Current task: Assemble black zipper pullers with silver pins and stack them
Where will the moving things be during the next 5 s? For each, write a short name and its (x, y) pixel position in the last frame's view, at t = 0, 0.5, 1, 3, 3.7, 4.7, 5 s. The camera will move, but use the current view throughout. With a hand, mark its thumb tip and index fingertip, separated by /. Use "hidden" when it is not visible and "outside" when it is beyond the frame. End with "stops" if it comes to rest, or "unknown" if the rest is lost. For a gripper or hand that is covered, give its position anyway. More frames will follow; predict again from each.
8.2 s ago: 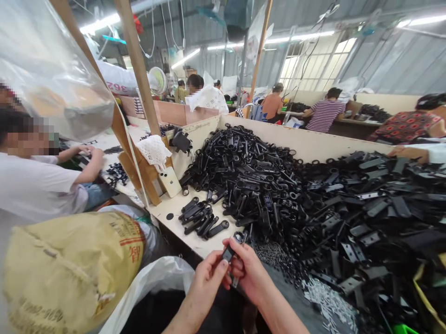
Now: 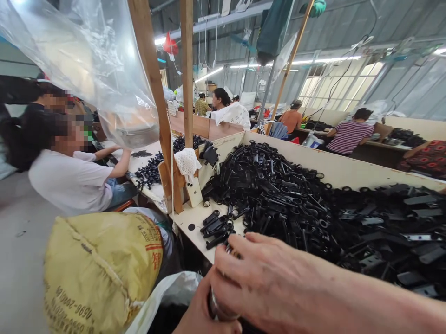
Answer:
stainless steel thermos: hidden (206, 286) (200, 276) hidden hidden (187, 200) (188, 199)
thermos lid cup with black interior: (230, 260) (265, 298) (262, 294) hidden hidden hidden (258, 266)
right hand: (232, 292)/(225, 283) (262, 333)/(251, 267) outside/(238, 267) unknown

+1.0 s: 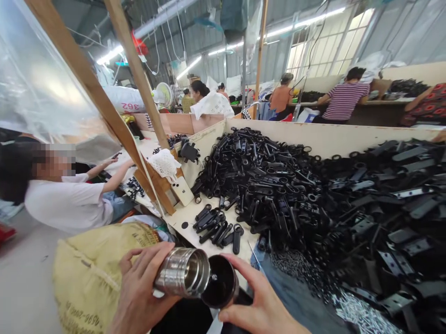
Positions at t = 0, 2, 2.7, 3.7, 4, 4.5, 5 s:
stainless steel thermos: (180, 273) hidden hidden (174, 201) (174, 200) (166, 206) (141, 217)
thermos lid cup with black interior: (222, 283) hidden hidden hidden (224, 256) (211, 231) (179, 209)

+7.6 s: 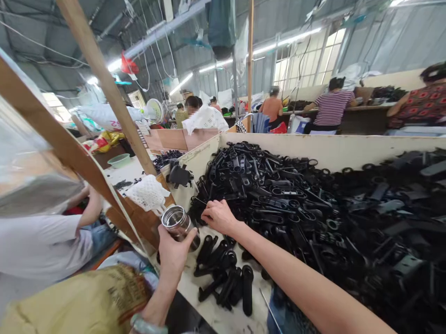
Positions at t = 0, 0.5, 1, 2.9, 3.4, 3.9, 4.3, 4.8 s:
black zipper puller: hidden hidden hidden hidden hidden hidden (233, 223) outside
left hand: (194, 226)/(176, 226) (192, 227)/(172, 224) (195, 224)/(176, 222) outside/(252, 330) (245, 301)/(250, 286) (234, 231)/(232, 222) (245, 224)/(234, 222) outside
right hand: (203, 220)/(202, 211) (200, 236)/(196, 228) unknown

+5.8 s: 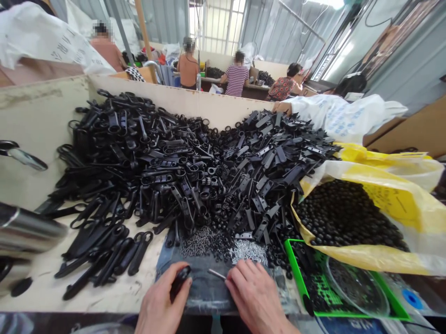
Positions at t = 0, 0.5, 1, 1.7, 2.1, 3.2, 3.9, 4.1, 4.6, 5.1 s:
black zipper puller: (179, 281) (187, 289) (206, 292) (158, 312) (192, 305) (221, 318) (219, 329) (216, 313) (193, 326) (189, 317)
left hand: (193, 281)/(188, 270) (198, 280)/(201, 265) (216, 294)/(218, 271) (166, 317)/(172, 288) (197, 326)/(206, 291) (222, 333)/(222, 297) outside/(221, 304) (220, 323)/(231, 308) outside/(194, 305) (201, 329)/(201, 293)
right hand: (231, 274)/(232, 286) (219, 214)/(216, 217) (219, 283)/(208, 274) (180, 258)/(176, 251) (206, 297)/(200, 287) (231, 323)/(224, 325) outside outside/(221, 296) (197, 328)/(191, 299) (201, 307)/(188, 297)

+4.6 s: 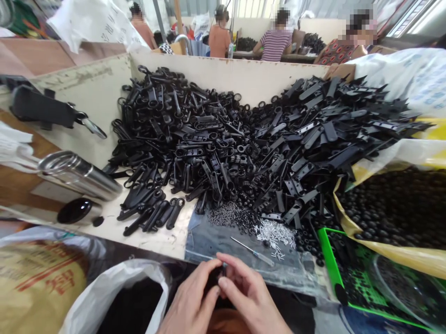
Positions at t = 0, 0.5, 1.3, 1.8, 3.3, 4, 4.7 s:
black zipper puller: (219, 275) (217, 266) (218, 278) (210, 269) (213, 243) (219, 245) (242, 256)
thin metal awl: (252, 251) (252, 251) (252, 251) (252, 251) (237, 222) hidden hidden
left hand: (214, 283)/(219, 261) (227, 278)/(227, 253) (229, 282)/(232, 282) (224, 268)/(223, 268) (221, 241)/(219, 251) (237, 238)/(230, 246) (257, 260)/(252, 248)
right hand: (224, 276)/(217, 255) (228, 261)/(217, 251) (228, 277)/(215, 261) (243, 255)/(234, 243) (238, 226)/(235, 231) (238, 240)/(236, 246) (260, 245)/(257, 246)

